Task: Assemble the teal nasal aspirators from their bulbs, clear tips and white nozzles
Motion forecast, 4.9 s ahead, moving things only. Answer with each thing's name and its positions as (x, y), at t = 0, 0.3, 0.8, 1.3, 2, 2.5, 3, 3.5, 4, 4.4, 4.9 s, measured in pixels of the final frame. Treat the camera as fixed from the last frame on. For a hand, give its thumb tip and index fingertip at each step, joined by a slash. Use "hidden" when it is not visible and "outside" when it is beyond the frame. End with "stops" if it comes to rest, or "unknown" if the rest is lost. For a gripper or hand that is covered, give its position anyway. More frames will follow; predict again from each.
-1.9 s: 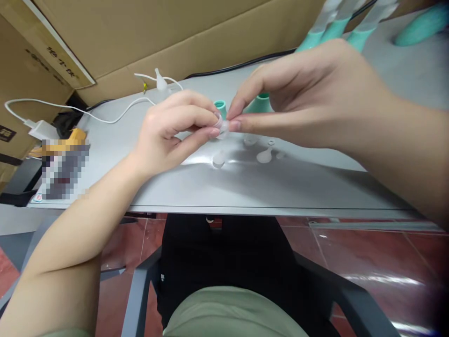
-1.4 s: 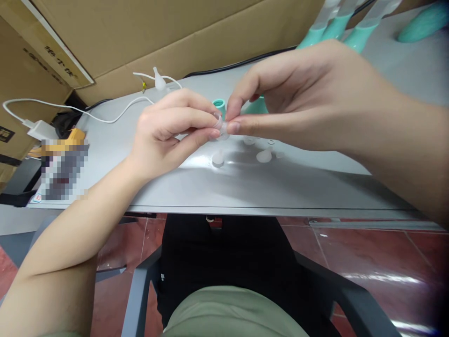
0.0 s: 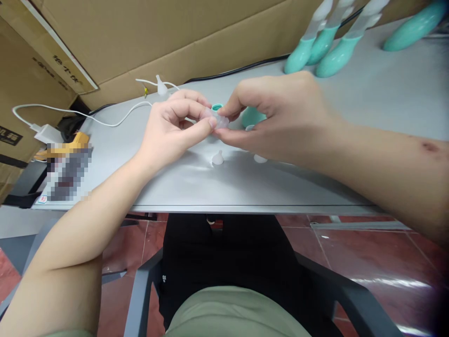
clear plastic tip: (218, 120) (217, 118) (220, 110) (230, 91) (254, 57) (239, 84) (238, 88) (237, 97) (237, 97) (236, 101) (236, 103)
teal bulb: (217, 109) (217, 109) (217, 109) (217, 109) (217, 120) (219, 116) (213, 114) (213, 116) (215, 117) (215, 120) (215, 122)
left hand: (202, 130)/(202, 122) (204, 131)/(204, 121) (232, 109)/(209, 117) (234, 110)/(227, 103) (219, 116)/(215, 116) (231, 116)/(226, 118) (245, 104)/(226, 118) (248, 107)/(227, 123) (249, 104)/(227, 125) (261, 106)/(225, 129) (255, 114)/(220, 130)
right hand: (218, 130)/(230, 122) (220, 127)/(229, 124) (215, 118)/(229, 112) (226, 105)/(235, 99) (238, 82)/(229, 50) (227, 89)/(233, 73) (224, 99)/(233, 81) (221, 107)/(240, 94) (222, 108)/(236, 101) (222, 110)/(234, 106) (225, 114)/(234, 111)

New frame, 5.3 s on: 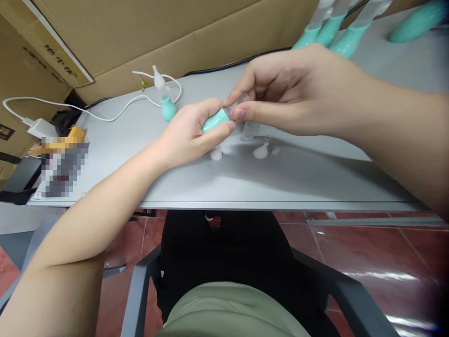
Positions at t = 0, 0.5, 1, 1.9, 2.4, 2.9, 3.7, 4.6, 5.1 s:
clear plastic tip: (236, 104) (219, 83) (219, 95) (218, 99) (220, 105) (221, 109) (221, 114) (217, 110) (210, 87)
teal bulb: (215, 121) (195, 100) (196, 108) (197, 111) (200, 116) (200, 120) (202, 124) (199, 120) (208, 111)
white nozzle: (216, 154) (216, 154) (217, 152) (234, 88) (233, 99) (234, 104) (233, 112) (228, 108) (213, 66)
left hand: (233, 121)/(217, 130) (223, 81)/(205, 110) (214, 101)/(213, 107) (222, 106)/(219, 111) (231, 110)/(226, 108) (222, 117)/(224, 110) (224, 127)/(219, 111) (209, 117)/(217, 110) (219, 95)/(210, 92)
right hand: (222, 116)/(229, 109) (227, 99)/(235, 90) (217, 146)/(216, 156) (237, 80)/(233, 82) (232, 98)/(235, 98) (230, 103)/(235, 105) (232, 111)/(238, 115) (224, 105)/(224, 108) (247, 60)/(236, 44)

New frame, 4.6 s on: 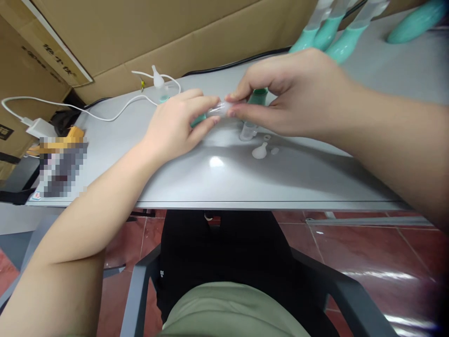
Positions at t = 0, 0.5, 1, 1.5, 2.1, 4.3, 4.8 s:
clear plastic tip: (216, 110) (209, 87) (203, 80) (204, 78) (206, 76) stops
teal bulb: (198, 120) (207, 111) (205, 100) (206, 99) (206, 97) hidden hidden
white nozzle: (227, 108) (212, 66) (201, 63) (203, 55) stops
white nozzle: (260, 152) (260, 152) (260, 152) (260, 152) (258, 154) (264, 71) (259, 70)
small white valve: (274, 151) (274, 151) (274, 151) (274, 151) (273, 150) (272, 63) (268, 59)
left hand: (208, 117)/(216, 110) (217, 95)/(209, 92) (206, 99)/(204, 46) (255, 111)/(260, 97) (245, 152)/(261, 154) (254, 82)/(260, 71) (252, 80)/(257, 71)
right hand: (222, 105)/(223, 108) (245, 61)/(235, 44) (253, 58)/(239, 52) (267, 109)/(278, 105) (276, 144)/(269, 145) (265, 50)/(267, 50) (244, 70)/(265, 59)

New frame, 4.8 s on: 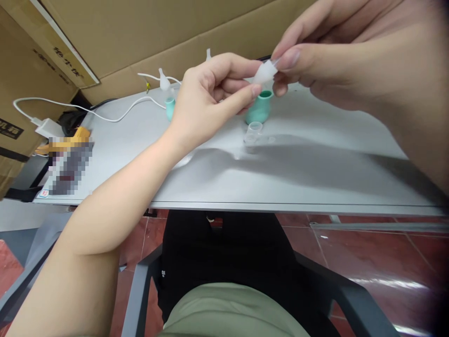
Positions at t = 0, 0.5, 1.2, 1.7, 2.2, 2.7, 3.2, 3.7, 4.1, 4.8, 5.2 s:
white nozzle: (265, 73) (262, 73) (262, 87) (260, 95) (258, 96) (250, 89) (256, 94) (254, 108) (258, 104) (244, 144) (243, 150)
left hand: (257, 83)/(262, 74) (250, 88)/(259, 74) (248, 85)/(242, 95) (257, 95)/(231, 109) (244, 100)/(228, 110) (244, 95)/(223, 102) (252, 101)/(239, 110) (257, 112)/(226, 119) (267, 103)/(232, 120) (277, 146)/(292, 126) (233, 148)/(250, 149)
right hand: (251, 74)/(271, 63) (258, 61)/(272, 63) (276, 90)/(273, 79) (268, 99)/(266, 85) (249, 100)/(272, 85) (239, 88)/(260, 79) (266, 97)/(263, 87) (243, 112)/(266, 98) (244, 108)/(265, 95) (271, 139)/(266, 134) (269, 138)/(263, 138)

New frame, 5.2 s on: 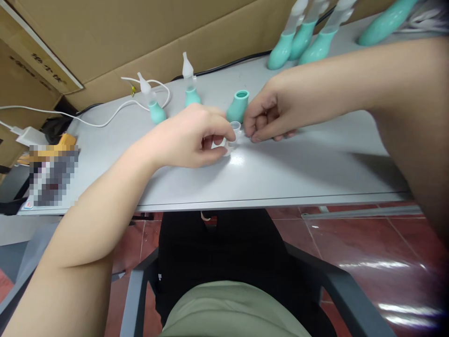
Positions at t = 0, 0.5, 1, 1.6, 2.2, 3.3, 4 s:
clear plastic tip: (234, 131) (232, 134) (230, 116) (230, 110) (232, 107) (229, 93) (230, 81)
small clear disc valve: (250, 139) (244, 134) (232, 112) hidden hidden hidden hidden
left hand: (215, 148)/(232, 148) (226, 137)/(232, 136) (223, 114)/(217, 118) (227, 107)/(219, 112) (235, 106)/(217, 107) (217, 103)/(223, 96) (232, 114)/(243, 87)
right hand: (251, 136)/(246, 136) (244, 131)/(241, 131) (230, 114)/(231, 111) (227, 109)/(233, 106) (230, 107)/(234, 104) (214, 101)/(238, 89) (217, 91)/(221, 90)

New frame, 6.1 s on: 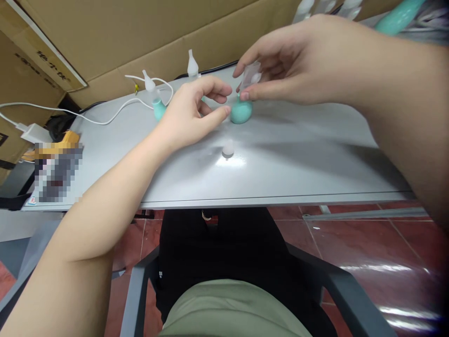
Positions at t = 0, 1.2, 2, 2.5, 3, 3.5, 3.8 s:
teal bulb: (241, 110) (218, 98) (213, 105) (215, 105) (216, 107) (209, 101) (204, 95)
clear plastic tip: hidden (242, 74) (234, 97) (234, 97) (236, 99) (227, 92) (223, 86)
left hand: (221, 108)/(230, 97) (231, 89)/(224, 105) (231, 98)/(215, 118) (230, 101)/(215, 119) (229, 103)/(215, 121) (219, 100)/(216, 111) (213, 94)/(221, 103)

